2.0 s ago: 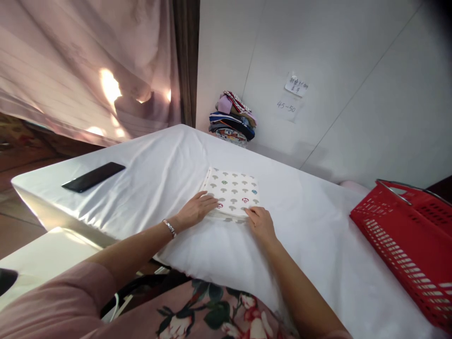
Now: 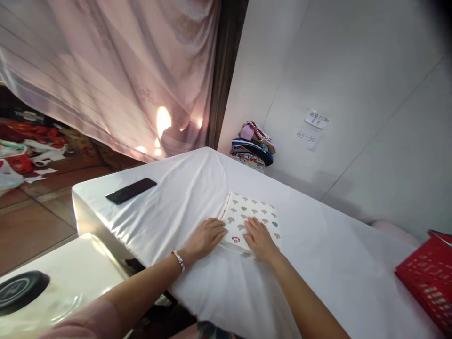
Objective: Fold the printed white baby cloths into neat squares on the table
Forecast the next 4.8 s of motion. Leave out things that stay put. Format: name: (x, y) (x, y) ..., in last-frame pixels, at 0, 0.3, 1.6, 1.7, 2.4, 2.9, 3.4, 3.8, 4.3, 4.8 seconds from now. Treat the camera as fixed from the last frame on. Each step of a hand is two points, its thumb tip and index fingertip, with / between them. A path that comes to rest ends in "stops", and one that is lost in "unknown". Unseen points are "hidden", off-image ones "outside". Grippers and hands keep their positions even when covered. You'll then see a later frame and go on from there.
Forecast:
left hand: (224, 233)/(228, 233) (226, 221)/(221, 221) (219, 219)/(218, 223) (219, 219)/(218, 224) (218, 218)/(219, 211) (217, 216)/(220, 209) (220, 215)/(225, 211) (221, 215)/(226, 210) (231, 221)/(234, 217) (260, 251)/(267, 243)
right hand: (245, 235)/(243, 223) (238, 230)/(239, 217) (233, 200)/(226, 198) (232, 199)/(227, 198) (228, 195)/(229, 189) (223, 200)/(226, 192) (252, 222)/(253, 212) (280, 230)/(277, 224) (277, 259)/(278, 242) (281, 256)/(278, 241)

